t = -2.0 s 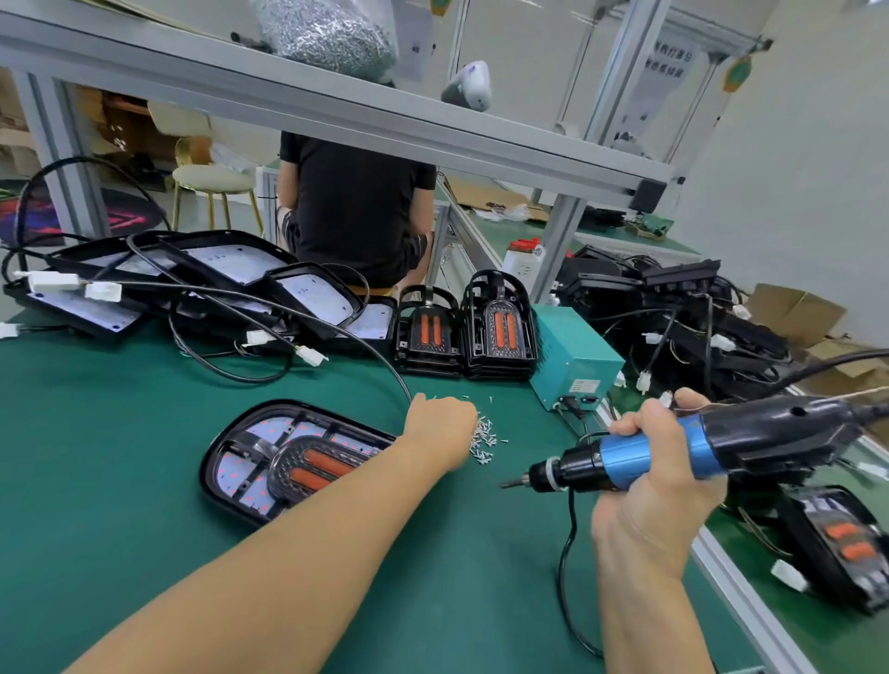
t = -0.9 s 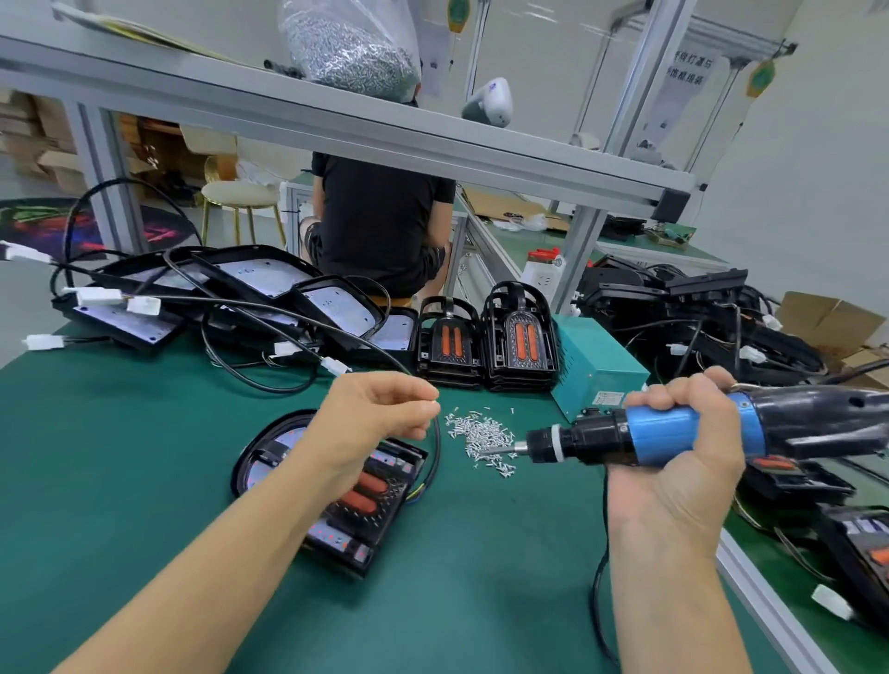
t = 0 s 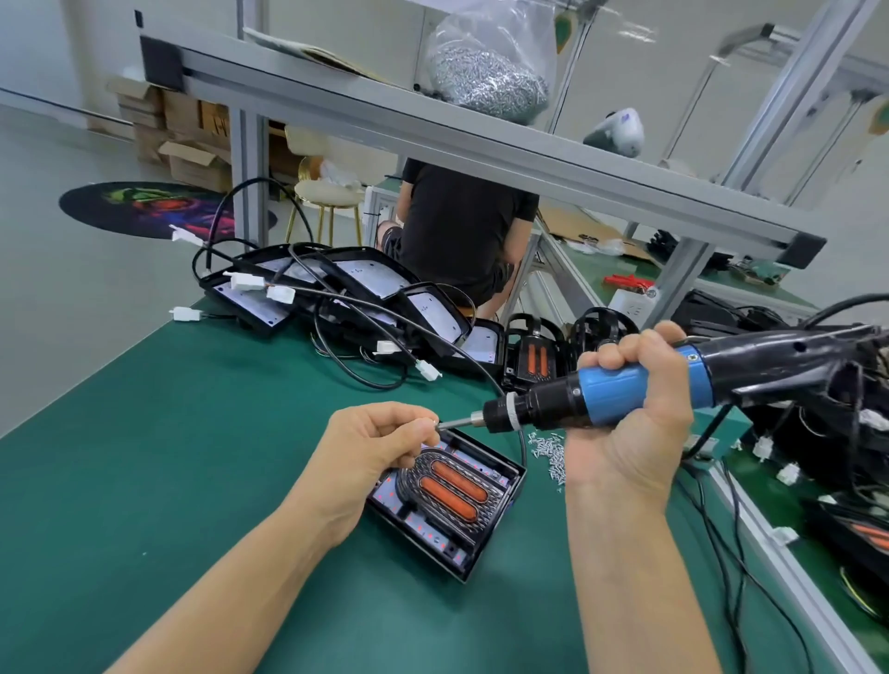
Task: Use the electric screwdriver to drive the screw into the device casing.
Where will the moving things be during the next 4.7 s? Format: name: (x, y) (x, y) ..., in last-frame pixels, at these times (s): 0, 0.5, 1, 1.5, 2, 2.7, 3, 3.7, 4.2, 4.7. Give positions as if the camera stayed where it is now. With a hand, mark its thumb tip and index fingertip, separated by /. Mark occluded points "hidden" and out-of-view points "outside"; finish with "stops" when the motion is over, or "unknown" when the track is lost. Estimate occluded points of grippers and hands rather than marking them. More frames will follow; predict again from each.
blue and black electric screwdriver: (653, 385) (630, 381) (598, 371) (522, 358) (514, 359) (674, 415) (720, 451) (826, 533) (874, 522) (794, 462)
small silver screw: (435, 427) (424, 428) (417, 431) (406, 430) (403, 436) hidden hidden hidden hidden hidden
small silver screw: hidden hidden hidden hidden hidden hidden hidden hidden (567, 432) (485, 446)
left hand: (435, 429)/(445, 426) (422, 432)/(432, 435) (405, 420)/(410, 428) (392, 422)/(390, 435) (391, 423)/(390, 436) (418, 404)/(421, 417) (574, 415)/(569, 424) (535, 471)/(553, 478) (565, 424)/(571, 435) (485, 447)/(484, 467)
right hand: (628, 335)/(659, 328) (604, 336)/(635, 327) (560, 335)/(591, 321) (481, 337)/(504, 318) (470, 340)/(485, 333) (625, 366)/(661, 364) unknown

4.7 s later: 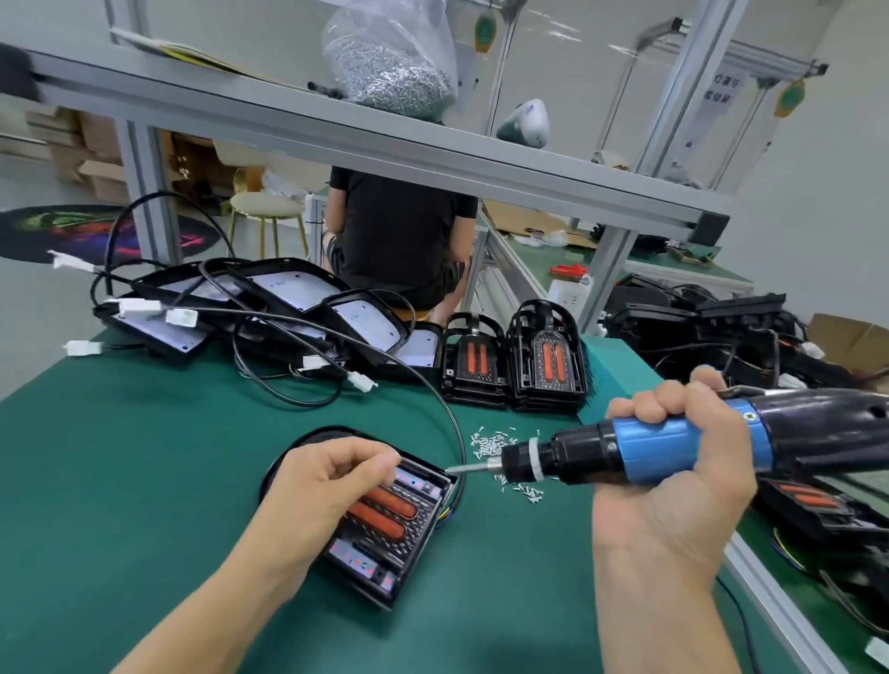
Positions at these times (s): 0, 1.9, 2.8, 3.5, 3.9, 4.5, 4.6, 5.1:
blue and black electric screwdriver: (688, 443) (479, 377) (432, 398) (384, 418) (373, 414) (606, 478) (652, 501) (748, 553)
black lamp casing with orange-striped insert: (364, 511) (364, 511) (355, 510) (345, 516) (342, 516) (358, 509) stops
small silver screw: (400, 460) (298, 471) (273, 501) (256, 523) hidden hidden hidden hidden
left hand: (399, 461)/(400, 482) (297, 475)/(300, 478) (285, 486)/(292, 491) (286, 492)/(296, 496) (285, 494)/(296, 496) (328, 463)/(333, 474) (381, 448)/(383, 465) (495, 483)/(502, 496)
right hand: (676, 395)/(699, 375) (425, 358)/(444, 337) (376, 383)/(403, 351) (332, 405)/(346, 394) (317, 407)/(331, 411) (571, 428)/(613, 412) (626, 444)/(671, 435) (705, 494)/(753, 489)

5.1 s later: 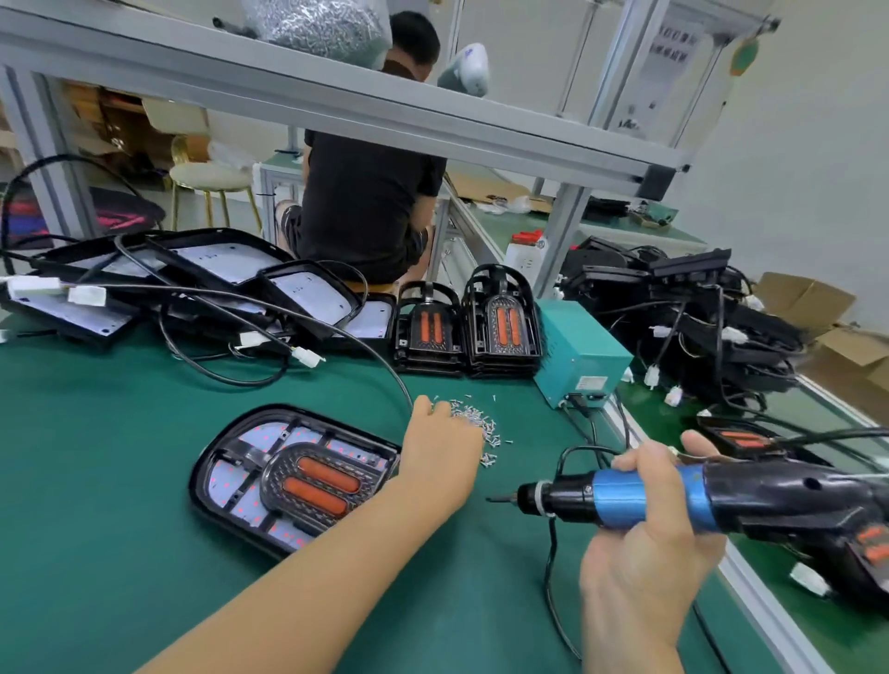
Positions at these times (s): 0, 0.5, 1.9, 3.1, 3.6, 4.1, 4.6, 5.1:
blue and black electric screwdriver: (681, 499) (708, 498) hidden hidden hidden hidden (416, 436) (543, 469)
left hand: (448, 451)/(455, 463) (454, 452)/(460, 458) (299, 528)/(295, 538) (262, 565)/(301, 547) (259, 591)/(291, 571) (259, 580)/(290, 560) (254, 570)/(286, 561) (222, 543)/(274, 513)
right hand: (643, 445)/(688, 437) (634, 432)/(675, 422) (441, 427)/(473, 399) (371, 434)/(401, 398) (354, 422)/(356, 427) (388, 400)/(437, 374) (538, 365)/(567, 368) (540, 414)/(582, 446)

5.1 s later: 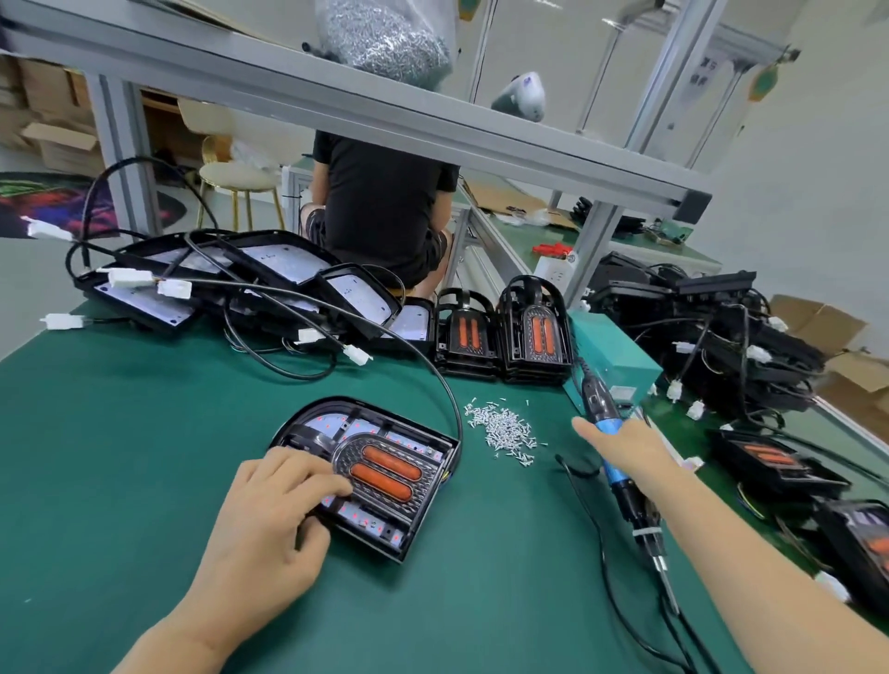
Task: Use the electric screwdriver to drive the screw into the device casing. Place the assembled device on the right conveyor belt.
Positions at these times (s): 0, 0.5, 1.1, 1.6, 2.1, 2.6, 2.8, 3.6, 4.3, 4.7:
blue and black electric screwdriver: (621, 459) (614, 477) (609, 456) stops
black lamp casing with orange-striped insert: (365, 472) (367, 471) (368, 472) (368, 473) (369, 473) (385, 469) (419, 458) (463, 371) (448, 381) (436, 391)
left hand: (309, 517)/(348, 494) (283, 499)/(309, 462) (279, 509)/(299, 455) (289, 489)/(300, 450) (315, 481)/(303, 444) (286, 452)/(287, 408) (266, 392)/(270, 319) (282, 326)/(273, 351) (357, 343)/(366, 320) (412, 342)/(387, 307)
right hand: (576, 418)/(617, 451) (568, 430)/(598, 464) (552, 396)/(588, 396) (395, 360)/(434, 351) (345, 418)/(353, 368) (379, 418)/(391, 439) (411, 412)/(408, 441) (475, 343)/(450, 362) (465, 368)/(448, 384) (461, 380)/(446, 396)

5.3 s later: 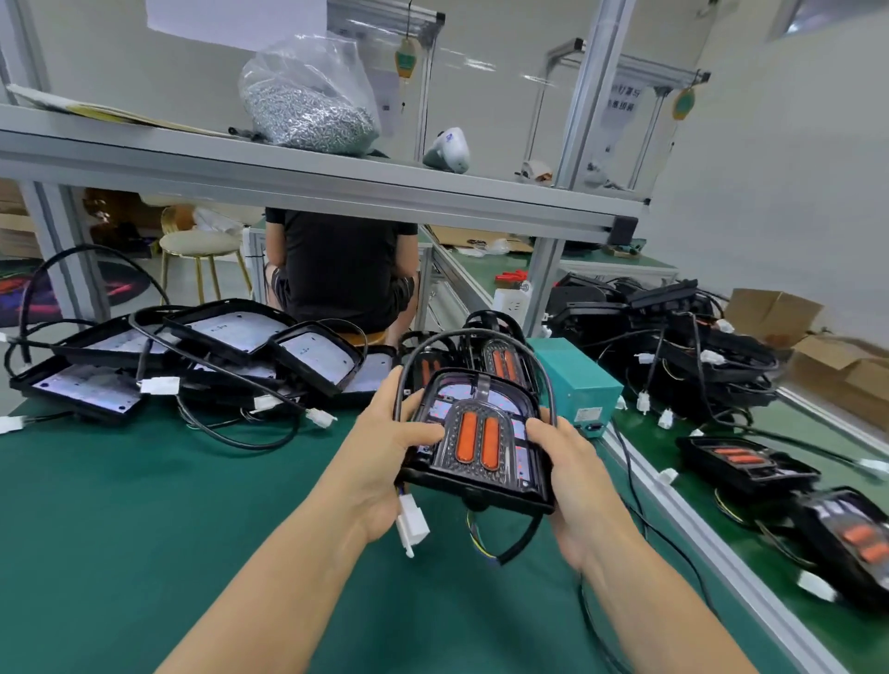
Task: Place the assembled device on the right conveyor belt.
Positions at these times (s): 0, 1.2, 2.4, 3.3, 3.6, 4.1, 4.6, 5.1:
black lamp casing with orange-striped insert: (476, 438) (851, 502) (764, 446) stops
left hand: (443, 436)/(438, 359) (810, 486)/(812, 430) (757, 430)/(721, 405) (763, 462)/(771, 412) (764, 455)/(749, 408) (680, 435)/(662, 393) (540, 437)/(523, 393) (392, 475)/(376, 426)
right hand: (520, 426)/(505, 414) outside (821, 446)/(828, 454) (787, 435)/(796, 415) (788, 432)/(799, 409) (714, 407)/(729, 390) (571, 413)/(586, 387) (411, 460)/(429, 426)

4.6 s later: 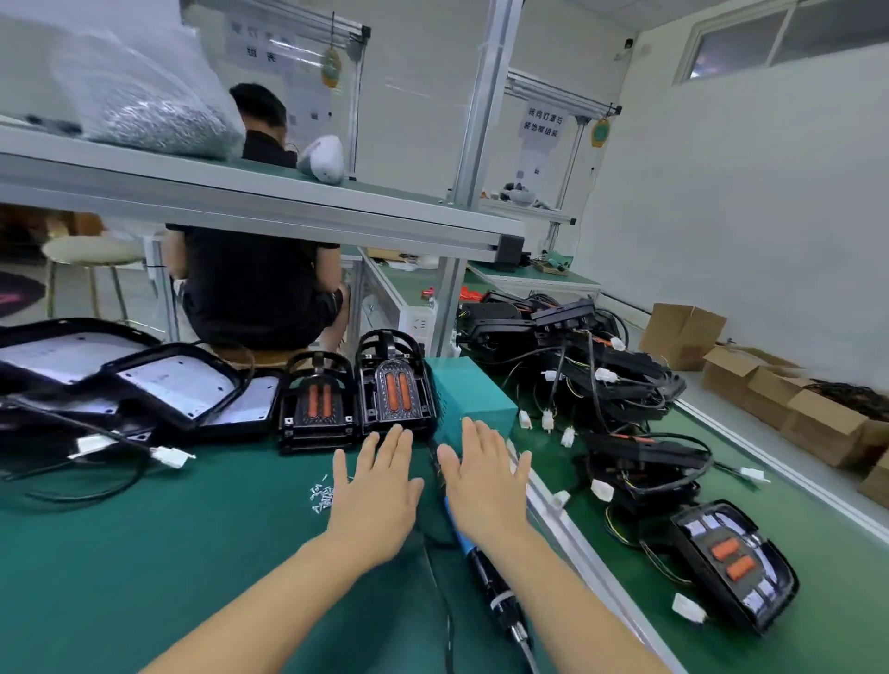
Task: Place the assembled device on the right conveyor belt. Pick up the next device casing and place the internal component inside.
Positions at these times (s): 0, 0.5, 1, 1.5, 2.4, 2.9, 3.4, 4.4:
black casing with white LED board: (69, 354) (69, 354) (69, 354) (69, 354) (55, 350) (35, 334) (111, 471) (174, 564)
left hand: (414, 468)/(401, 420) (230, 528)/(218, 468) (145, 582)/(140, 524) (81, 479)/(85, 430) (35, 367)/(57, 371) (23, 388)/(61, 392) (78, 571)/(116, 535) outside
right hand: (447, 441)/(469, 411) (260, 506)/(293, 462) (180, 558)/(218, 505) (141, 415)/(175, 370) (176, 407)/(170, 407) (121, 369)/(119, 364) (146, 514)/(122, 508) (229, 526)/(201, 550)

